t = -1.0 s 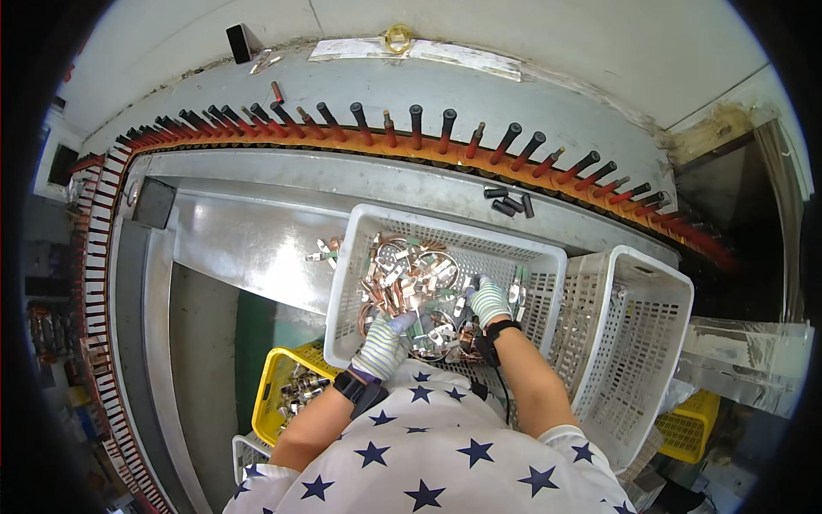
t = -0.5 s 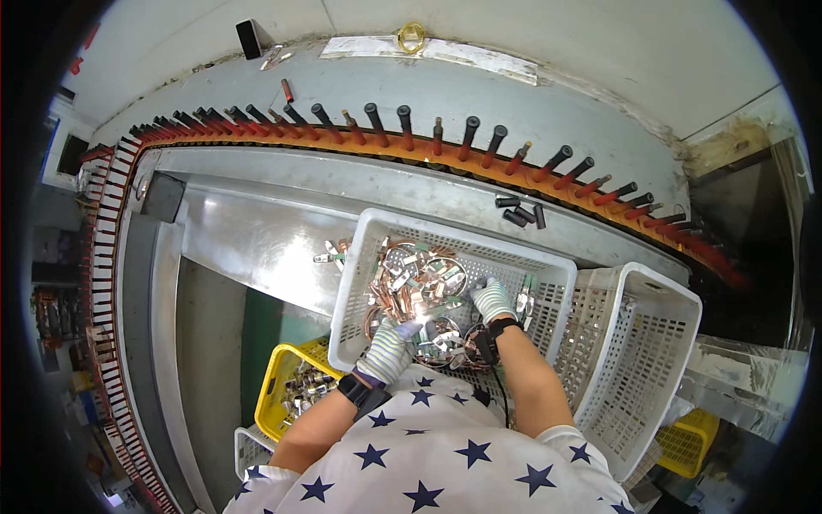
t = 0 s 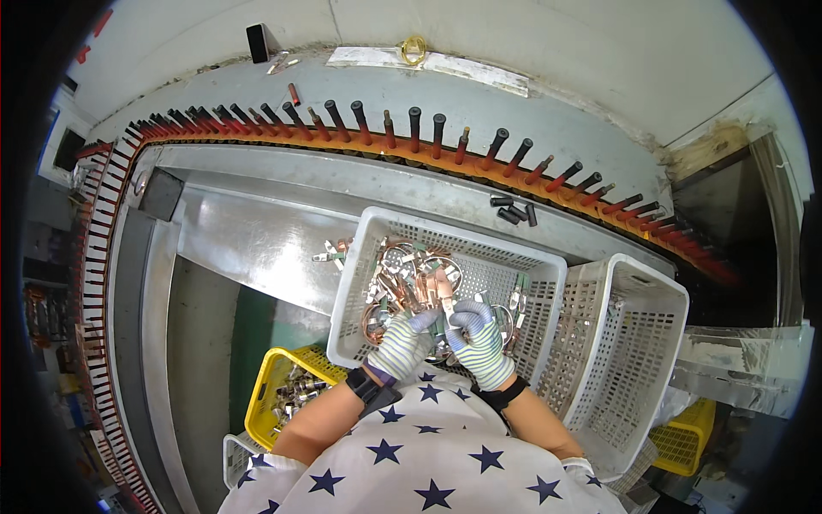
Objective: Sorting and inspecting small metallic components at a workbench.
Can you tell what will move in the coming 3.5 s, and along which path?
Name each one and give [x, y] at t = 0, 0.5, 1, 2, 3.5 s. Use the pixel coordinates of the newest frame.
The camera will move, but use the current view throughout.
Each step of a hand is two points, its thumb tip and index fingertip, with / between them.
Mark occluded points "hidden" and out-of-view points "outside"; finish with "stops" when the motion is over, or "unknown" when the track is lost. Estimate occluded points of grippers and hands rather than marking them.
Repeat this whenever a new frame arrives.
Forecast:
copper strip component with silver end: [444, 290] [441, 308] [453, 303] [436, 288] hidden
left hand: [434, 315]/[440, 301] [429, 330]/[435, 308] [440, 327]/[446, 309] [433, 319]/[442, 302] [429, 333]/[426, 313]
right hand: [452, 327]/[457, 320] [441, 352]/[442, 344] [449, 351]/[448, 343] [479, 309]/[484, 295] [487, 321]/[492, 303]

